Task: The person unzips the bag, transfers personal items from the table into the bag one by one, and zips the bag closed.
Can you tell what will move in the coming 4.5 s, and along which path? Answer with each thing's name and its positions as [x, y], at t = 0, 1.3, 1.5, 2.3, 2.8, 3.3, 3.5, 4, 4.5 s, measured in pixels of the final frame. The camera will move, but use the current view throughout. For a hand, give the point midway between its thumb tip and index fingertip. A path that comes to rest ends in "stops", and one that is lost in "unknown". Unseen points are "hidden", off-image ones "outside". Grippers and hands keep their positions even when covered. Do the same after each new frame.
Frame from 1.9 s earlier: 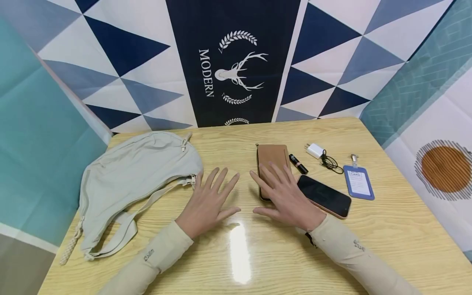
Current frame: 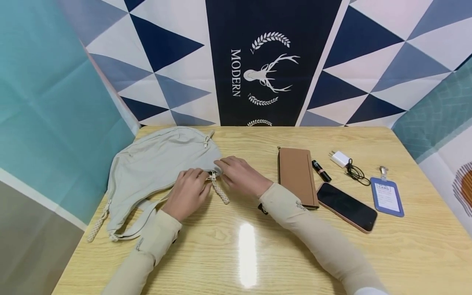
light grey shoulder bag: [159, 166] [162, 165] [163, 166] [163, 168] [174, 170] [185, 173] [190, 174] [202, 178] [221, 184]
left hand: [217, 180] [223, 188] [224, 190] [226, 177] [233, 180] [234, 190] [238, 193] [252, 200] [270, 207]
right hand: [225, 168] [229, 181] [231, 183] [226, 177] [234, 184] [247, 192] [252, 195] [267, 201] [289, 206]

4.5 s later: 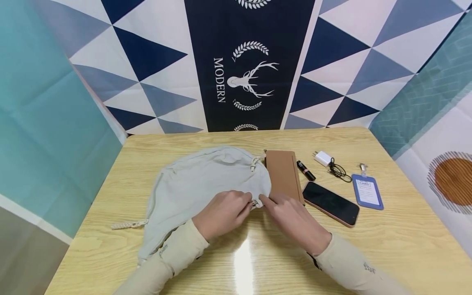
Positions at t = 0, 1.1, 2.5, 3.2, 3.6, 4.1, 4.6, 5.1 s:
light grey shoulder bag: [205, 184] [213, 185] [214, 183] [216, 185] [217, 185] [222, 182] stops
left hand: [255, 206] [260, 215] [234, 211] [222, 212] [216, 213] [198, 211] [186, 213] [179, 216]
right hand: [274, 204] [282, 213] [285, 209] [289, 209] [290, 210] [295, 208] stops

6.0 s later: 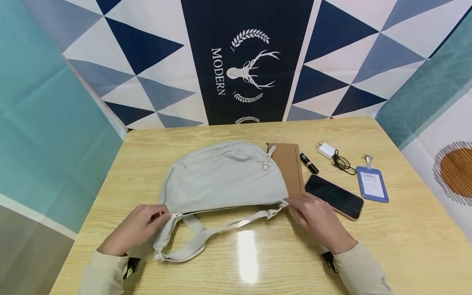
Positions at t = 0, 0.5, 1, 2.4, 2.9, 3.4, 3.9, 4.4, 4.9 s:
light grey shoulder bag: [221, 180] [220, 184] [220, 182] [222, 169] [219, 165] [220, 170] [219, 175] [217, 172] [216, 172]
brown leather wallet: [289, 170] [289, 170] [289, 170] [289, 170] [284, 169] [282, 165] [278, 164] [278, 163] [282, 163]
black lipstick tube: [309, 164] [309, 164] [309, 164] [309, 164] [309, 164] [309, 164] [306, 166] [304, 173] [304, 173]
left hand: [176, 222] [194, 216] [224, 214] [202, 180] [200, 171] [206, 173] [205, 183] [202, 180] [201, 177]
right hand: [293, 205] [291, 208] [291, 208] [300, 199] [291, 180] [284, 188] [286, 187] [286, 173] [294, 166]

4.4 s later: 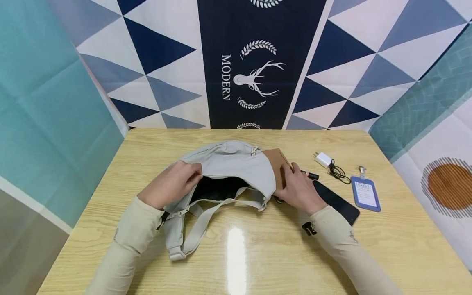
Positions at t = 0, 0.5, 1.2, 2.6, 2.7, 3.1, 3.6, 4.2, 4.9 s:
light grey shoulder bag: [223, 172] [221, 171] [221, 171] [222, 168] [222, 168] [223, 171] [224, 172] [225, 175] [230, 180]
brown leather wallet: [280, 166] [285, 167] [283, 159] [247, 201] [246, 204] [251, 199] [247, 197] [246, 197] [241, 209]
left hand: [208, 179] [207, 176] [208, 176] [210, 176] [210, 176] [212, 178] [216, 180] [224, 188] [230, 193]
right hand: [286, 177] [295, 170] [297, 164] [268, 207] [268, 210] [269, 204] [265, 203] [257, 202] [249, 215]

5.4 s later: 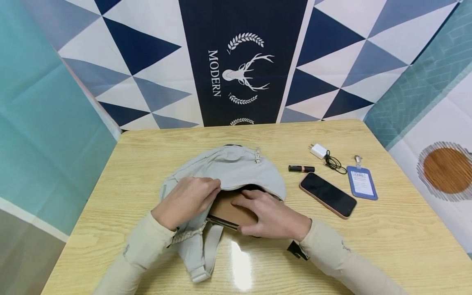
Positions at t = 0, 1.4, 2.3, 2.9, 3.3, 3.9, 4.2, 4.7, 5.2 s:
brown leather wallet: [235, 209] [231, 215] [231, 208] [226, 201] [225, 196] [228, 197] [229, 194] [233, 192] [233, 192]
right hand: [242, 215] [234, 221] [238, 217] [233, 209] [248, 199] [250, 198] [252, 194] [265, 190] [262, 196]

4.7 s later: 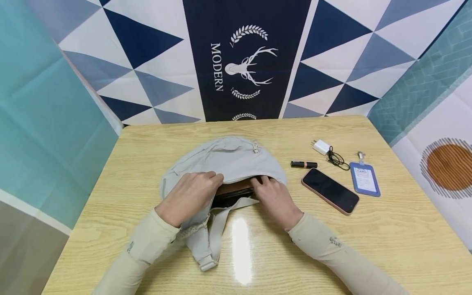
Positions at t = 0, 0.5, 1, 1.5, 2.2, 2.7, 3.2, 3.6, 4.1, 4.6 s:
left hand: [223, 186] [224, 185] [222, 176] [219, 174] [219, 178] [218, 178] [219, 179] stops
right hand: [267, 186] [264, 192] [248, 206] [248, 210] [280, 194] [320, 175] [361, 175] [373, 185] [381, 189] [383, 187]

